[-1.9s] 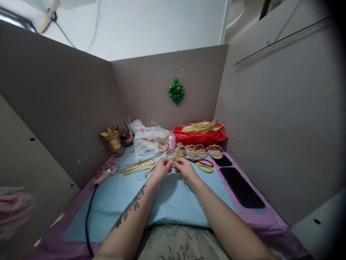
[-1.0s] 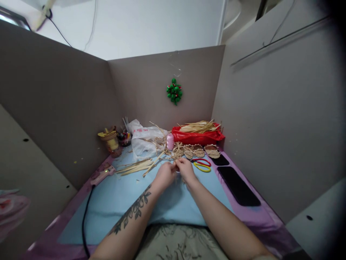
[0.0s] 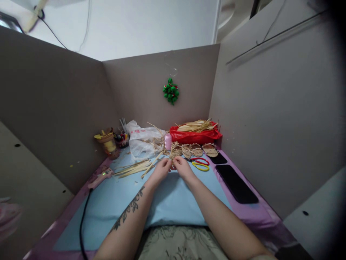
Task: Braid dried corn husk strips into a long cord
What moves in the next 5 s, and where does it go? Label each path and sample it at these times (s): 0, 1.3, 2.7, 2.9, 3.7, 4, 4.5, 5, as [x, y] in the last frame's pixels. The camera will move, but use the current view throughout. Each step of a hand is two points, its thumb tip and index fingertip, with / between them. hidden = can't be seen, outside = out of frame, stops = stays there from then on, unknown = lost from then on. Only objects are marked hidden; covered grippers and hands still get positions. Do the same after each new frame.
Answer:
left hand: [171, 160]/[173, 167] [170, 161]/[169, 165] [175, 167]/[177, 169] [173, 168]/[177, 169] [170, 163]/[170, 167] [169, 159]/[169, 164] [170, 160]/[169, 165] [170, 163]/[170, 169]
right hand: [172, 160]/[174, 163] [171, 165]/[171, 168] [174, 160]/[174, 164] [175, 160]/[176, 164] [172, 163]/[174, 164] [170, 162]/[169, 166] [174, 160]/[176, 152] [172, 164]/[173, 167]

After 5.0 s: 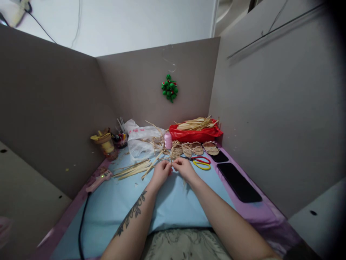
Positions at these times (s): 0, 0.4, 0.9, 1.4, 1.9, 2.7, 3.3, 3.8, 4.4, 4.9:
left hand: [171, 163]/[171, 169] [170, 165]/[172, 166] [177, 172]/[180, 170] [173, 164]/[173, 169] [170, 163]/[169, 167] [170, 162]/[169, 166] [171, 165]/[171, 165] [175, 170]/[178, 171] [170, 166]/[172, 166] [172, 164]/[171, 169]
right hand: [173, 164]/[174, 167] [173, 163]/[174, 166] [175, 161]/[176, 165] [173, 163]/[174, 166] [172, 163]/[174, 164] [172, 163]/[171, 161] [174, 163]/[174, 166] [177, 162]/[176, 164] [174, 163]/[174, 164] [172, 164]/[173, 166]

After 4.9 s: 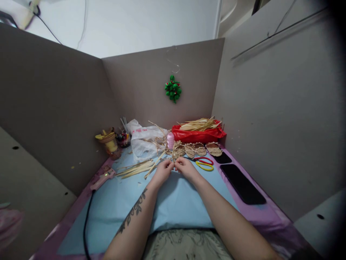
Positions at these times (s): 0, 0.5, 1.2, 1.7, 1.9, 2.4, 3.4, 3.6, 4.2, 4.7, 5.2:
braided corn husk cord: [176, 150] [175, 150] [173, 150] [174, 150] [175, 150] [178, 149] [175, 150] [172, 151] [174, 151] [176, 150] [189, 141]
left hand: [175, 164]/[174, 169] [172, 164]/[172, 168] [171, 161]/[170, 166] [171, 163]/[172, 168] [171, 165]/[172, 166] [176, 169]/[180, 171] [172, 164]/[172, 168] [172, 164]/[171, 167] [174, 164]/[173, 169] [172, 161]/[173, 166] [182, 164]/[186, 162]
right hand: [175, 164]/[176, 166] [175, 166]/[176, 168] [173, 162]/[173, 162] [174, 165]/[174, 167] [175, 164]/[174, 166] [177, 162]/[178, 163] [175, 167]/[177, 169] [172, 169]/[171, 172] [171, 165]/[173, 167] [177, 164]/[177, 167] [196, 150]/[201, 154]

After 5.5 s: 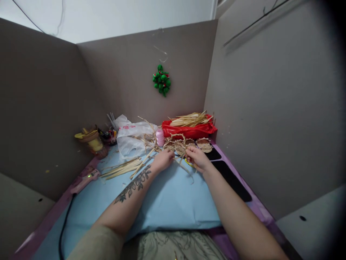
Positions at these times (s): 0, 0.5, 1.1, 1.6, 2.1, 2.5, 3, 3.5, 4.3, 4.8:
braided corn husk cord: [177, 140] [172, 145] [168, 141] [164, 138] [166, 136] [175, 139] [170, 143] stops
wide dried corn husk: hidden hidden hidden hidden hidden hidden hidden [186, 115] [177, 105] [165, 96]
left hand: [171, 159]/[174, 160] [154, 154]/[154, 156] [169, 156]/[170, 157] [161, 148]/[161, 149] [163, 151]/[163, 148] [163, 138]/[163, 133] [175, 123]/[176, 122] [176, 118]/[178, 119] [167, 98]/[167, 100] [159, 96]/[159, 98]
right hand: [184, 151]/[188, 155] [176, 159]/[180, 162] [171, 153]/[173, 155] [164, 149]/[165, 151] [161, 146]/[164, 149] [177, 150]/[179, 153] [180, 158]/[178, 158] stops

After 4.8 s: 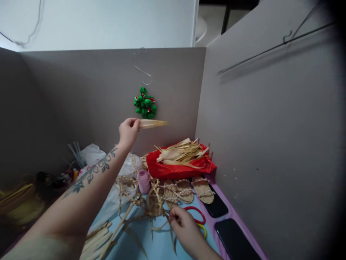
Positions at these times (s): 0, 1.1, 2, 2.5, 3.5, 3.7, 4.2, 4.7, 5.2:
braided corn husk cord: [156, 192] [156, 197] [144, 219] [151, 215] [162, 194] [163, 193] [165, 189] [168, 185] [169, 182]
wide dried corn husk: [151, 124] [146, 133] outside outside [152, 256] [157, 259] [168, 247] [178, 235] [175, 237]
white tissue: [92, 152] [92, 152] [92, 152] [92, 152] [92, 152] [92, 152] [92, 152] [101, 156] [96, 143]
left hand: [143, 125]/[144, 126] [131, 135]/[133, 133] [138, 234]/[135, 222] [138, 242]/[136, 224] [137, 236]/[138, 232] [130, 237]/[131, 232] [71, 182]/[76, 176] [101, 151]/[101, 154] [91, 134]/[92, 134]
right hand: [172, 219]/[172, 223] [170, 218]/[171, 223] [136, 257]/[140, 257] [146, 242]/[145, 240] [157, 216]/[157, 214] [160, 216]/[160, 214] unknown

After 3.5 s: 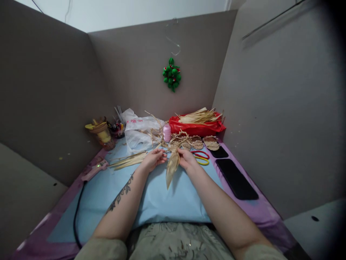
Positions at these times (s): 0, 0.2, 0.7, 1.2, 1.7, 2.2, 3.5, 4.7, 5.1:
braided corn husk cord: [180, 137] [181, 137] [183, 135] [184, 133] [185, 131] [185, 129] [182, 133] [189, 132] [184, 133]
wide dried corn husk: [172, 166] [175, 167] [182, 161] [190, 155] [187, 155] [183, 158] [180, 156] [190, 157] [184, 151]
white tissue: [129, 115] [129, 115] [129, 115] [134, 118] [133, 106] [134, 119] [178, 178] [156, 162] [181, 169]
left hand: [165, 153]/[165, 152] [162, 150]/[162, 150] [125, 124]/[126, 122] [135, 114]/[135, 115] [131, 97]/[131, 98] [136, 108]/[138, 106] [181, 161]/[181, 159] [161, 159]/[158, 156] [185, 160]/[180, 158]

